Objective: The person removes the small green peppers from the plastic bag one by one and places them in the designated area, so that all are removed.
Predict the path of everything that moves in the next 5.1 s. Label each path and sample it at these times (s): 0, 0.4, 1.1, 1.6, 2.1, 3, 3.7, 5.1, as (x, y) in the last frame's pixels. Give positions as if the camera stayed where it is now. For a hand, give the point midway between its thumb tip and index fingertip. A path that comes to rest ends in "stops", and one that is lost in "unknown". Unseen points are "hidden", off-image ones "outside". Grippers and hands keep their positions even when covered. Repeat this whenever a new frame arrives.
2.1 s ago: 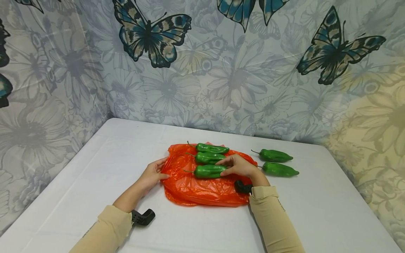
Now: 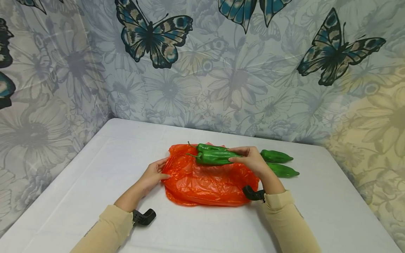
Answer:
green pepper: (219, 157) (224, 156) (236, 161) (255, 170) (266, 177) (280, 184) (285, 188) (285, 190)
right hand: (234, 155) (240, 154) (252, 159) (271, 170) (283, 176) (296, 182) (300, 188) (299, 189)

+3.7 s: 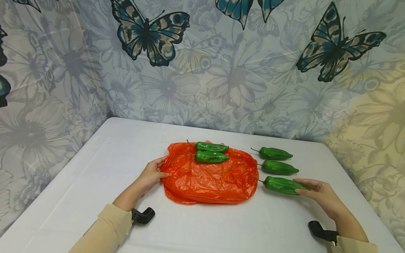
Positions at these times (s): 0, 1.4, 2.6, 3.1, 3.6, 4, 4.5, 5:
right hand: (300, 185) (299, 187) (299, 187) (302, 186) (306, 182) (300, 179) (290, 176) (278, 171)

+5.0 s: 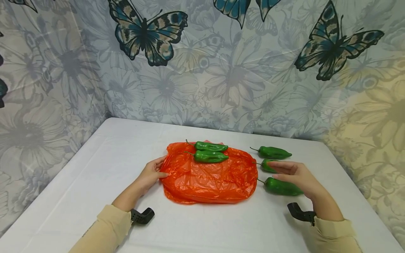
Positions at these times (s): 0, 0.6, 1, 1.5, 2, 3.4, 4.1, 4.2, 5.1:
right hand: (277, 170) (261, 160) (245, 151) (228, 146) (219, 146) (222, 157) (221, 156) (220, 156) (228, 152)

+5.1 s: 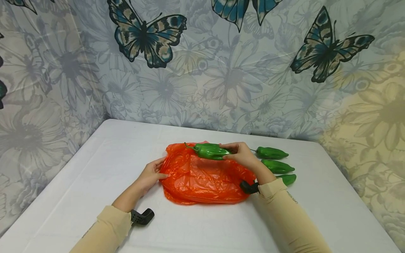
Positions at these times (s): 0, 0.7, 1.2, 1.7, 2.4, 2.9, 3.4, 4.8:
green pepper: (214, 152) (229, 162) (239, 169) (257, 182) (278, 199) (289, 202) (288, 208) (284, 205)
right hand: (226, 152) (241, 162) (252, 169) (269, 182) (290, 199) (301, 203) (300, 207) (302, 200)

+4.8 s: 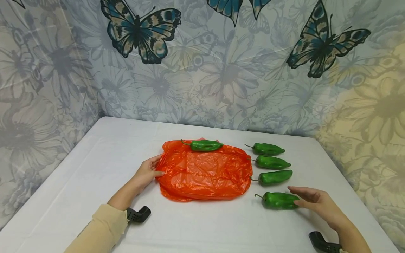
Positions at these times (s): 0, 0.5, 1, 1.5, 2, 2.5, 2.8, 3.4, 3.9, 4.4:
right hand: (298, 196) (299, 190) (289, 173) (267, 145) (249, 130) (235, 133) (227, 136) (217, 141) (217, 144) (216, 145)

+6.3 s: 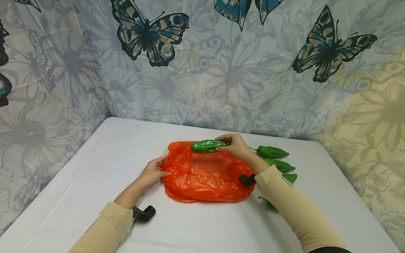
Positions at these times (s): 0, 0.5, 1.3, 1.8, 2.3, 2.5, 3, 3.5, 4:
green pepper: (209, 146) (206, 161) (217, 173) (221, 187) (236, 198) (245, 205) (269, 211) (287, 219) (296, 227)
right hand: (220, 145) (218, 160) (231, 173) (235, 186) (249, 196) (258, 201) (283, 209) (302, 217) (310, 227)

